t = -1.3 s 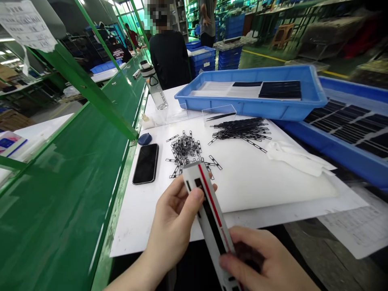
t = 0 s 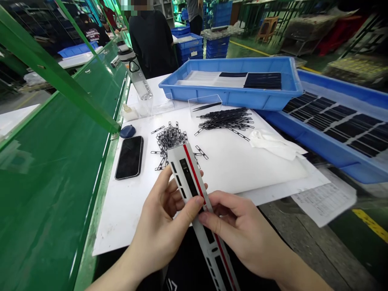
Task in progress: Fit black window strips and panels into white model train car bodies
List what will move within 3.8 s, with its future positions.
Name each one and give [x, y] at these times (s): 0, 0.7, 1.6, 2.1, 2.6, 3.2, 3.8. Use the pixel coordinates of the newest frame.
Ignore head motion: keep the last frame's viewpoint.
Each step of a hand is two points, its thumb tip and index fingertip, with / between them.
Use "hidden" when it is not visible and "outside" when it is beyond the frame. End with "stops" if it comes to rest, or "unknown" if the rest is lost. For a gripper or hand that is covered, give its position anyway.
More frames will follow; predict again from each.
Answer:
white model train car body with red stripe: [202, 224] [197, 201] [189, 178] [186, 191] [223, 171] [220, 166] [220, 167]
small black window frame strip: [202, 152] [202, 152] [202, 152] [202, 152] [202, 152] [200, 150] [191, 151]
left hand: [202, 194]/[191, 165] [199, 187]/[167, 149] [204, 186]/[167, 144] unknown
right hand: [197, 213]/[198, 222] [199, 217]/[199, 220] [208, 217]/[208, 216] [214, 221]/[204, 216] [248, 181]/[223, 179] [203, 144]/[200, 148] [199, 149]/[199, 150]

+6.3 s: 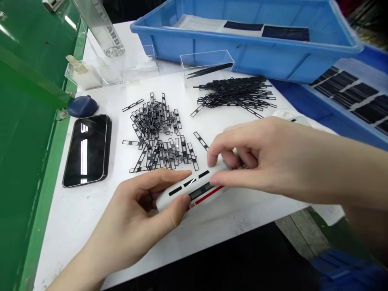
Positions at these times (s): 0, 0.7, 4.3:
small black window frame strip: [200, 191] [207, 190] [187, 197]
left hand: [196, 194]/[196, 177] [204, 190]/[198, 187] [170, 204]/[179, 177]
right hand: [212, 176]/[217, 175] [212, 180]/[206, 180] [308, 155]/[283, 159]

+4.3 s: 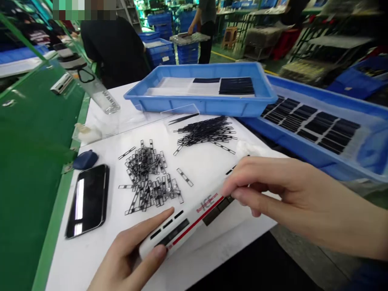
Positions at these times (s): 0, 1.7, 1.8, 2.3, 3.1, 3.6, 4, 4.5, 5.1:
white model train car body with red stripe: [213, 200] [207, 203] [206, 204] [212, 201] [203, 207] [207, 203] [205, 206] [197, 213] [196, 206]
dark tinted window panel: [218, 210] hidden hidden hidden [178, 236] [175, 239] [217, 206] [162, 224] [162, 237]
left hand: [161, 241]/[168, 213] [166, 251]/[170, 216] [166, 250]/[170, 215] [161, 256]/[159, 219] [171, 260]/[172, 215] [171, 257]/[172, 215] [169, 254]/[172, 216] [169, 262]/[170, 215] [169, 260]/[173, 221]

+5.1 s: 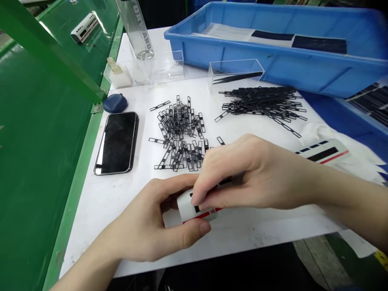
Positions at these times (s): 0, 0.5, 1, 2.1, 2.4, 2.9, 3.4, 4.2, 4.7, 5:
white model train car body with red stripe: [261, 178] [262, 176] [316, 132] [312, 115] [313, 103] [308, 109] [302, 113] [297, 118] [282, 108] [298, 104]
dark tinted window panel: [209, 199] [211, 196] [215, 193] [228, 203] [227, 206] [234, 220] [230, 220] [224, 203] [226, 198] [225, 194]
left hand: [205, 224]/[226, 186] [208, 210]/[225, 197] [203, 205]/[206, 167] [219, 220]/[216, 178] [218, 217]/[215, 179] [238, 260]/[218, 185] [235, 248]/[222, 188] [221, 213]/[219, 177] [223, 215]/[218, 174] [218, 212]/[214, 170]

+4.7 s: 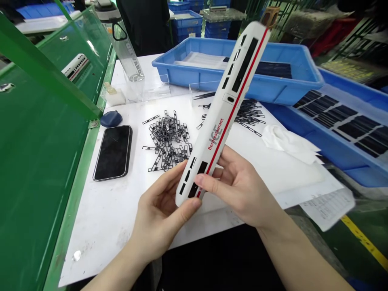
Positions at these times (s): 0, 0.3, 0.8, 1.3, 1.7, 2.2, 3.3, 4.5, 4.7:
white model train car body with red stripe: [223, 117] [231, 115] [224, 112] [237, 119] [235, 115] [233, 134] [202, 135] [119, 224] [122, 220]
dark tinted window panel: [198, 179] [198, 178] [192, 184] [196, 184] [195, 187] [191, 193] [188, 220] [201, 201] [201, 201]
left hand: [198, 194]/[191, 163] [195, 193]/[189, 162] [194, 193]/[186, 164] [196, 193]/[188, 166] [195, 196]/[187, 168] [186, 196]/[177, 172] [198, 201]/[202, 176] [194, 233]/[172, 197] [195, 233]/[173, 194]
right hand: [194, 176]/[193, 156] [189, 182]/[193, 154] [193, 169]/[190, 162] [199, 172]/[196, 166] [202, 184]/[196, 169] [193, 193]/[194, 174] [199, 187]/[215, 220] [228, 211]/[209, 211] [228, 207]/[210, 213]

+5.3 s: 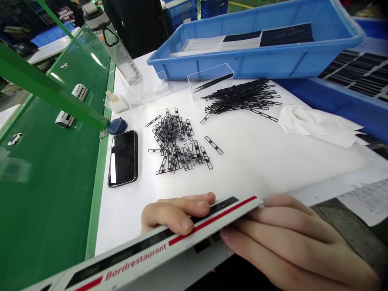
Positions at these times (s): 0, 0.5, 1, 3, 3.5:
white model train car body with red stripe: [130, 265] [142, 147] [164, 135] [271, 216] [279, 202]
dark tinted window panel: [204, 212] [202, 216] [206, 204] hidden hidden
left hand: [177, 250]/[183, 230] [207, 218]/[201, 185] [211, 200]/[206, 181] unknown
right hand: [249, 237]/[220, 238] [219, 228]/[210, 223] [214, 218]/[212, 225] unknown

